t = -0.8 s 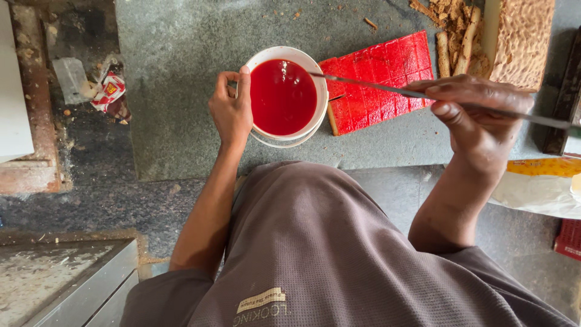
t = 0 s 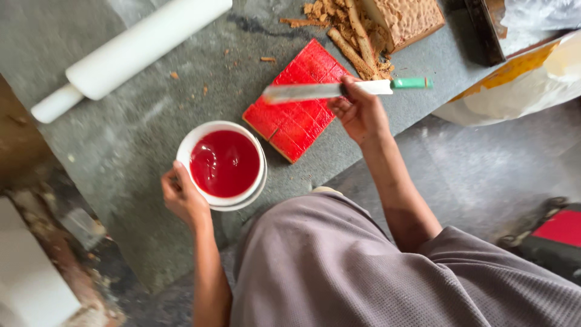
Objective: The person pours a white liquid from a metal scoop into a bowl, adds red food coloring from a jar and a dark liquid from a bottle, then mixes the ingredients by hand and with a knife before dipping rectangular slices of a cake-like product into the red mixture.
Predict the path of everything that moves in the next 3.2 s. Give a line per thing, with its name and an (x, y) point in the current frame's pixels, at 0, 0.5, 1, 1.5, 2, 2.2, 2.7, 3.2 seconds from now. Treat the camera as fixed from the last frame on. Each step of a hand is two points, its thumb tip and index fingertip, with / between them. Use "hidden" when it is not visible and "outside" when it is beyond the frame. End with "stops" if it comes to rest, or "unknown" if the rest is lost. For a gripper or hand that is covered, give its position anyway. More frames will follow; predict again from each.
white plastic tub of red syrup: (221, 165) (231, 164) (207, 108) (208, 80) stops
long knife with green handle: (350, 89) (404, 79) (401, 69) stops
left hand: (179, 164)/(184, 170) (190, 159)/(194, 165) (169, 118)/(170, 125) (166, 106)/(173, 111) (208, 199)/(190, 199) (208, 195)/(193, 197) (197, 198)/(180, 198) (195, 264)/(191, 262)
right hand: (352, 83)/(345, 82) (408, 62)/(394, 66) (427, 90)/(416, 91) (372, 93)/(362, 95) (282, 134)/(278, 138) (261, 135)/(260, 137) (296, 85)/(306, 95) (289, 102)/(313, 105)

